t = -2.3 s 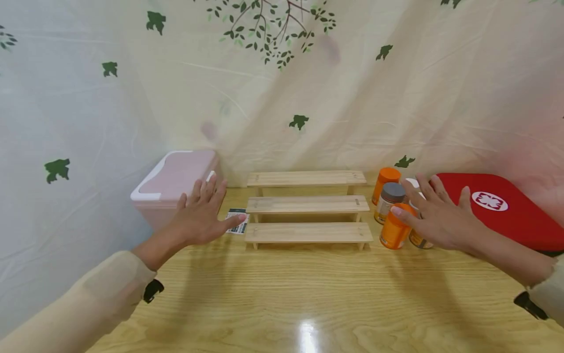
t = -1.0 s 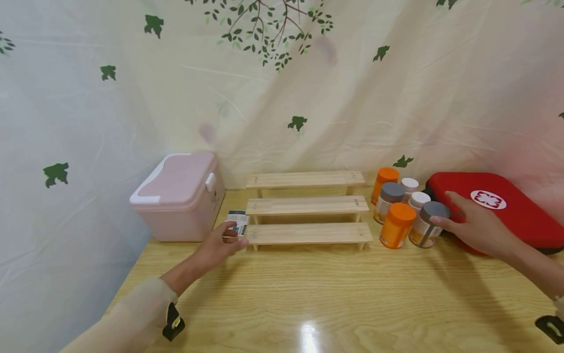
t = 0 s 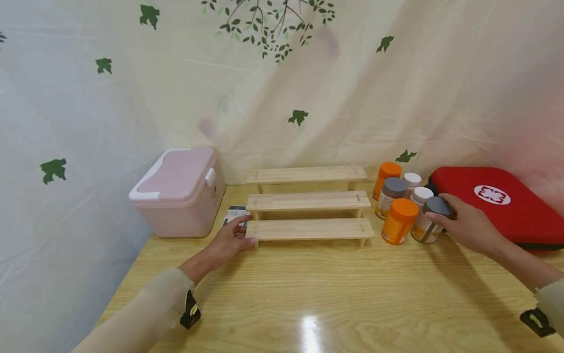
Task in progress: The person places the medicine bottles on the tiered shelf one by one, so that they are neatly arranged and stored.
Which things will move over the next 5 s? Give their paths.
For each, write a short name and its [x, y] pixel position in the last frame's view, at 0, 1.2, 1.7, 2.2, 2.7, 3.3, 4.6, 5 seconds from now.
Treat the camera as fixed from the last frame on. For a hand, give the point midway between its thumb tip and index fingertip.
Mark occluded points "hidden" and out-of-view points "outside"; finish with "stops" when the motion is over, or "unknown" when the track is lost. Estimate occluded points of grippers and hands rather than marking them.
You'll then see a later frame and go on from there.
large gray-capped bottle: [430, 221] [458, 176] [409, 148] [332, 142] [291, 149] [281, 157] stops
right hand: [430, 207] [460, 160] [414, 128] [332, 127] [289, 132] [274, 143] [403, 157] [431, 182]

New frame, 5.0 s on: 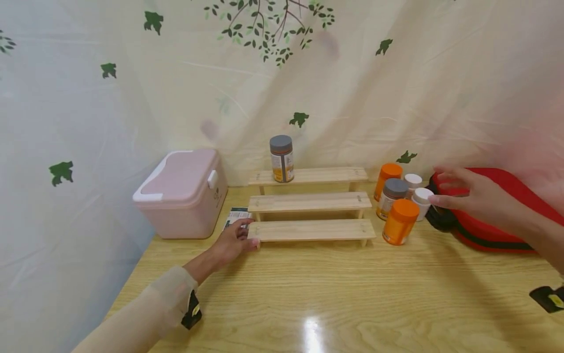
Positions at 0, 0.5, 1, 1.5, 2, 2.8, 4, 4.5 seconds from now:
large orange bottle: [400, 223] [400, 223] [398, 223] [399, 223] [399, 223] [383, 172] [330, 157] [331, 157]
right hand: [431, 182] [412, 197] [401, 209] [400, 210] [401, 209] [384, 156] [328, 141] [328, 141]

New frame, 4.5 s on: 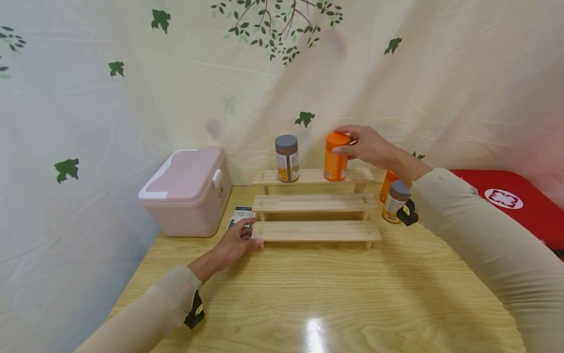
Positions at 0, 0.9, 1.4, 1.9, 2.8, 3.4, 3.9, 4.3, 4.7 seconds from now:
small gray-capped bottle: [397, 201] [397, 201] [397, 201] [397, 201] [398, 202] [399, 202] [403, 197] [402, 189] [377, 184]
right hand: [334, 141] [393, 152] [416, 170] [406, 176] [399, 187] [398, 190] [404, 182] [406, 172] [380, 168]

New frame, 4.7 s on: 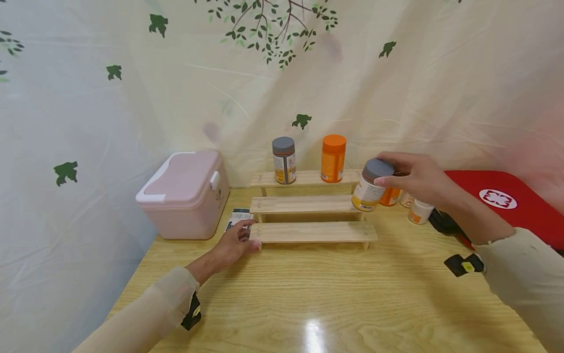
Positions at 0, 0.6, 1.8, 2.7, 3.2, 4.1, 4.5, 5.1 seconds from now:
small gray-capped bottle: [372, 185] [320, 184] [290, 188] stops
right hand: [375, 169] [321, 168] [286, 173] [299, 171] [366, 182] [433, 193] [423, 193] [420, 195]

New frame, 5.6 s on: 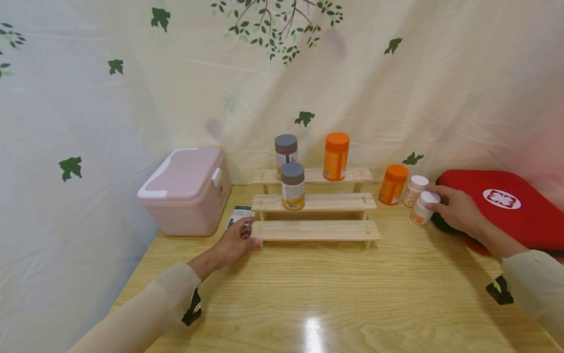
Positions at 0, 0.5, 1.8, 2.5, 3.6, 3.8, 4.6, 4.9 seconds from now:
small white bottle: [425, 208] [425, 200] [345, 188] stops
right hand: [425, 196] [426, 189] [345, 178] [339, 179] [371, 174] [390, 178] [411, 173] [402, 168]

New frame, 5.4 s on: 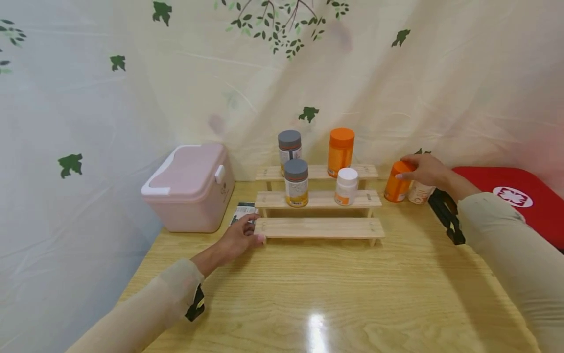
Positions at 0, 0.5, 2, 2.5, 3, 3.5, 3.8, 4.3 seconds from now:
small orange bottle: [398, 181] [399, 179] [313, 214] [299, 215] stops
right hand: [398, 168] [399, 166] [310, 203] [293, 204] [291, 203] [292, 203] [295, 204] [343, 208]

